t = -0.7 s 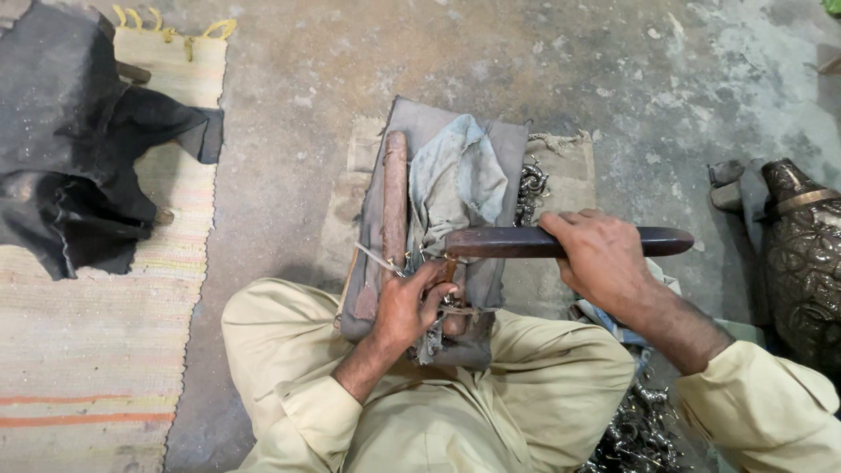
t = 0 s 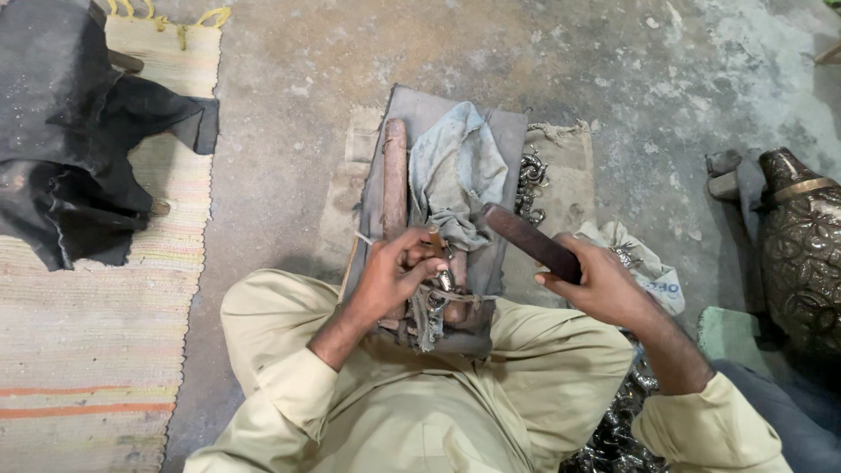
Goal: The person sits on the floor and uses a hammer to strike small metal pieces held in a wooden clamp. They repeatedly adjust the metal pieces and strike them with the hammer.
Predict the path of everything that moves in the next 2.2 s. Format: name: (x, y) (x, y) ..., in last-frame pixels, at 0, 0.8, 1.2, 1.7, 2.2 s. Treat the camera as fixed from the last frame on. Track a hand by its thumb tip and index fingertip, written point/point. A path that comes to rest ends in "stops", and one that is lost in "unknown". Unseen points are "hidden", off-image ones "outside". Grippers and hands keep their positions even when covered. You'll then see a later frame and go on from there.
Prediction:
dark wooden mallet bar: (541, 248) (568, 266) (568, 273) (569, 279) (569, 300)
small metal punch: (435, 248) (455, 269) (456, 276) stops
left hand: (438, 265)/(433, 239) (450, 289)/(455, 263) (449, 291)/(456, 269) (445, 288)/(450, 268) (432, 286)/(452, 269)
right hand: (537, 280)/(549, 265) (563, 285)/(562, 253) (562, 287)/(569, 260) (566, 299)/(565, 268) (559, 312)/(561, 275)

